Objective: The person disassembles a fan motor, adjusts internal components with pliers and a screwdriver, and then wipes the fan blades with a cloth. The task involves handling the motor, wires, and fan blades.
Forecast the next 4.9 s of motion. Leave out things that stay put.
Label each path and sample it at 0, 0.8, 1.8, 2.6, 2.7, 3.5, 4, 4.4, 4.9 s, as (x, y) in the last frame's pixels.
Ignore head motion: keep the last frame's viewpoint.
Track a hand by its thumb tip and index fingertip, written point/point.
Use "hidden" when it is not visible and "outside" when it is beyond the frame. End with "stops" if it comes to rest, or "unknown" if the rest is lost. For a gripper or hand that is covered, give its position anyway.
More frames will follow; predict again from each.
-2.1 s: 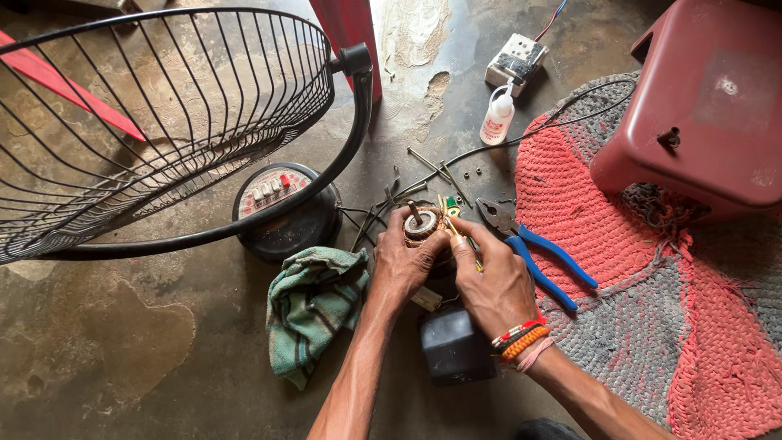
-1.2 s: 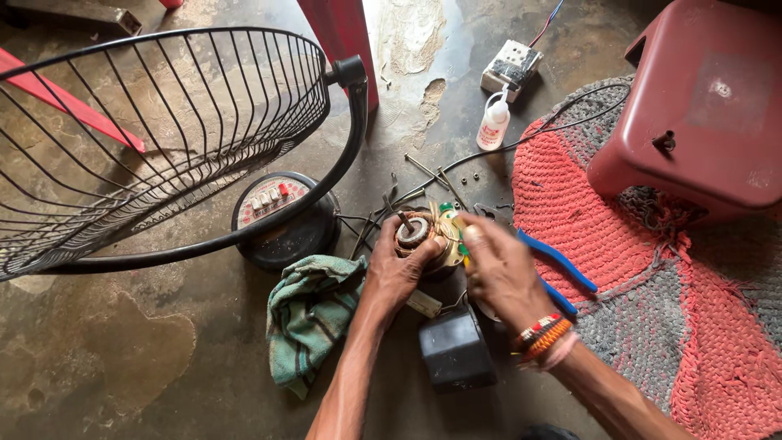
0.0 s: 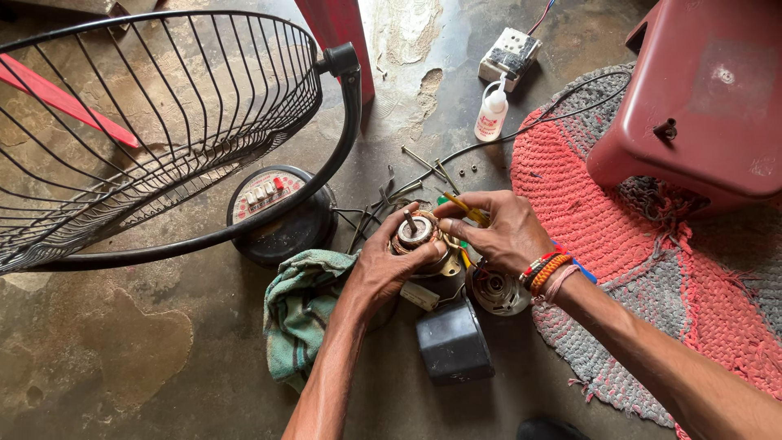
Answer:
fan motor with copper windings: (418, 238) (414, 240) (406, 232) (403, 230) (402, 230) (402, 230) (410, 238) (403, 251) (414, 255)
yellow-handled screwdriver: (464, 208) (456, 203) (450, 198) (446, 198) (446, 198) (449, 197) (501, 206) (495, 213) (495, 213)
left hand: (441, 250)/(419, 208) (421, 236)/(413, 206) (406, 221)/(402, 203) (399, 222)/(396, 202) (398, 222)/(395, 203) (398, 223)/(394, 204) (416, 251)/(405, 211) (410, 275)/(398, 224) (417, 291)/(402, 225)
right hand: (444, 227)/(440, 214) (436, 223)/(430, 215) (431, 218)/(434, 216) (429, 213)/(425, 217) (429, 213)/(429, 219) (437, 210)/(442, 210) (487, 208)/(488, 196) (423, 259)/(426, 250) (442, 255)/(439, 246)

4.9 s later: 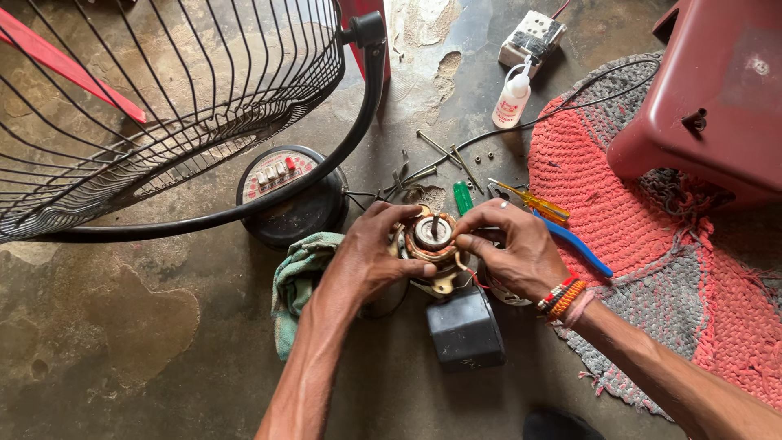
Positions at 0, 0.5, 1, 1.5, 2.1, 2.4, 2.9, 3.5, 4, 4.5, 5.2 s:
fan motor with copper windings: (431, 241) (442, 239) (432, 220) (435, 213) (435, 210) (434, 210) (436, 210) (436, 210) (434, 206) (433, 211) (435, 214)
left hand: (434, 278)/(420, 210) (448, 267)/(439, 212) (442, 258)/(421, 188) (443, 245)/(422, 184) (427, 218)/(415, 183) (414, 211)/(409, 191) (417, 215)/(403, 195) (408, 190)/(392, 194) (416, 194)/(387, 190) (432, 176)/(403, 171) (432, 180)/(418, 184)
right hand: (461, 243)/(458, 233) (473, 230)/(468, 225) (464, 210)/(459, 200) (457, 197)/(456, 183) (455, 195)/(457, 187) (450, 185)/(458, 180) (452, 184)/(458, 182) (456, 175)/(462, 176) (452, 171)/(456, 166) (442, 182)/(441, 165) (443, 183)/(456, 160)

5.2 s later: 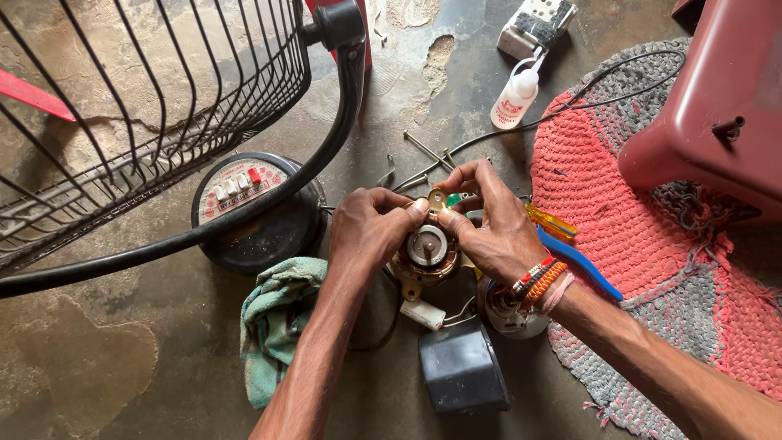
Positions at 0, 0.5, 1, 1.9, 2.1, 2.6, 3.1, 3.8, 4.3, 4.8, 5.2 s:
fan motor with copper windings: (428, 247) (427, 241) (423, 244) (425, 235) (426, 229) (467, 238) (478, 249) (478, 256) (494, 245) (488, 238) (481, 238)
left hand: (423, 207)/(408, 208) (423, 203)/(405, 211) (415, 205)/(395, 212) (416, 242)/(416, 226) (413, 235)/(407, 223) (443, 234)/(434, 219) (468, 260)/(438, 228) (450, 237)/(427, 244) (448, 263)/(438, 254) (444, 250)/(439, 239) (436, 258)/(433, 245)
right hand: (436, 214)/(451, 186) (438, 219)/(444, 191) (435, 218)/(436, 198) (447, 233)/(451, 204) (448, 239)/(458, 198) (479, 174)/(428, 208) (485, 185)/(446, 202) (510, 194)/(469, 198) (528, 185)/(478, 183) (521, 173)/(471, 172) (517, 174)/(468, 178)

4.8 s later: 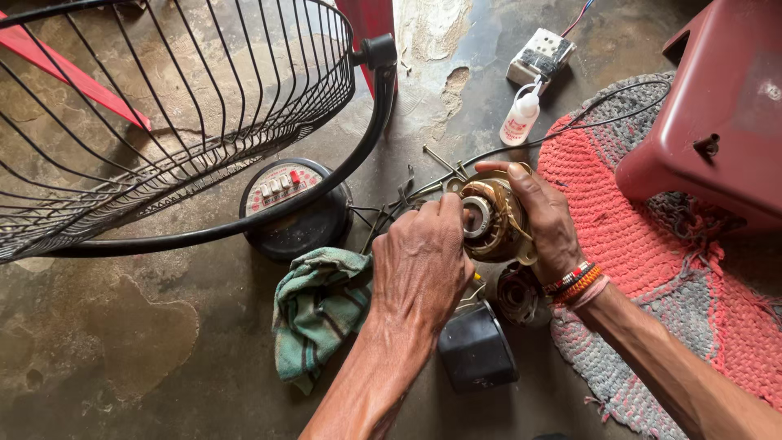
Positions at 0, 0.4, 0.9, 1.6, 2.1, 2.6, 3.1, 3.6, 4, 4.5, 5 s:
fan motor with copper windings: (491, 220) (485, 221) (457, 209) (447, 224) (456, 202) (462, 200) (487, 189) (479, 190) (464, 196) (451, 203) (449, 205)
left hand: (453, 228)/(449, 218) (447, 236)/(444, 225) (409, 213)/(410, 218) (402, 218)/(414, 237) (397, 184)/(405, 213) (417, 173)/(405, 201) (445, 169)/(438, 190) (507, 240)/(418, 168) (498, 248)/(423, 161) (484, 255)/(415, 171) (477, 259)/(416, 172)
right hand: (519, 166)/(479, 169) (516, 167)/(476, 174) (509, 188)/(475, 187) (492, 233)/(476, 199) (496, 211)/(469, 190) (499, 201)/(469, 186) (529, 135)/(461, 151) (529, 150)/(469, 153) (514, 161)/(456, 165) (505, 166)/(449, 169) (501, 167)/(447, 176)

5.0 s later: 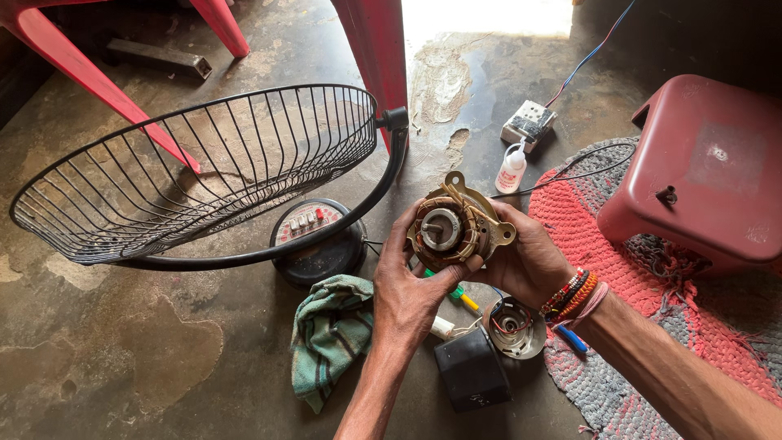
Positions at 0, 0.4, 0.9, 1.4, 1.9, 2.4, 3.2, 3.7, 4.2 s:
fan motor with copper windings: (452, 229) (450, 229) (440, 224) (436, 221) (450, 215) (448, 222) (443, 229) (460, 233) (462, 240)
left hand: (475, 270)/(427, 202) (473, 271)/(427, 201) (440, 248)/(403, 207) (405, 212)/(384, 195) (427, 215)/(432, 202) (429, 219)/(424, 208) (414, 222)/(428, 218) (439, 220)/(436, 214) (440, 226)/(438, 218)
right hand: (493, 201)/(450, 208) (490, 205)/(452, 211) (487, 198)/(452, 206) (473, 235)/(451, 228) (477, 236)/(453, 228) (475, 242)/(455, 232) (488, 230)/(472, 223) (498, 245)/(486, 229) (495, 262)/(484, 241)

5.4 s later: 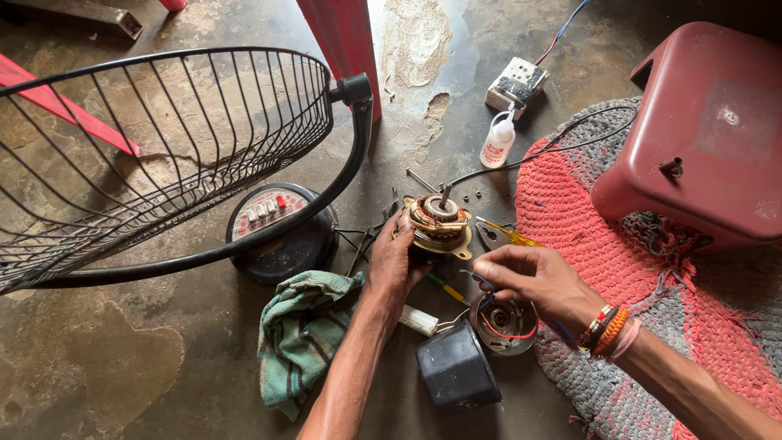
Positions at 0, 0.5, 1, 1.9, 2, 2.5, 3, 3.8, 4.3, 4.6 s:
round metal motor end cover with wires: (503, 321) (503, 321) (503, 321) (503, 321) (503, 321) (503, 321) (503, 321) (503, 321) (513, 354) (510, 364)
left hand: (406, 216)/(413, 204) (406, 218)/(412, 206) (410, 223)/(411, 206) (411, 225)/(411, 207) (411, 226)/(411, 207) (412, 225)/(411, 207) (406, 216)/(403, 205) (487, 277)/(485, 274) (487, 338)/(483, 332) (482, 355)/(480, 350)
right hand: (484, 270)/(478, 269) (496, 263)/(492, 265) (485, 260)/(481, 262) (483, 261)/(480, 263) (483, 262)/(479, 263) (481, 265)/(477, 263) (485, 266)/(482, 265) (510, 284)/(501, 263) (534, 351)/(528, 320) (522, 344)/(515, 327)

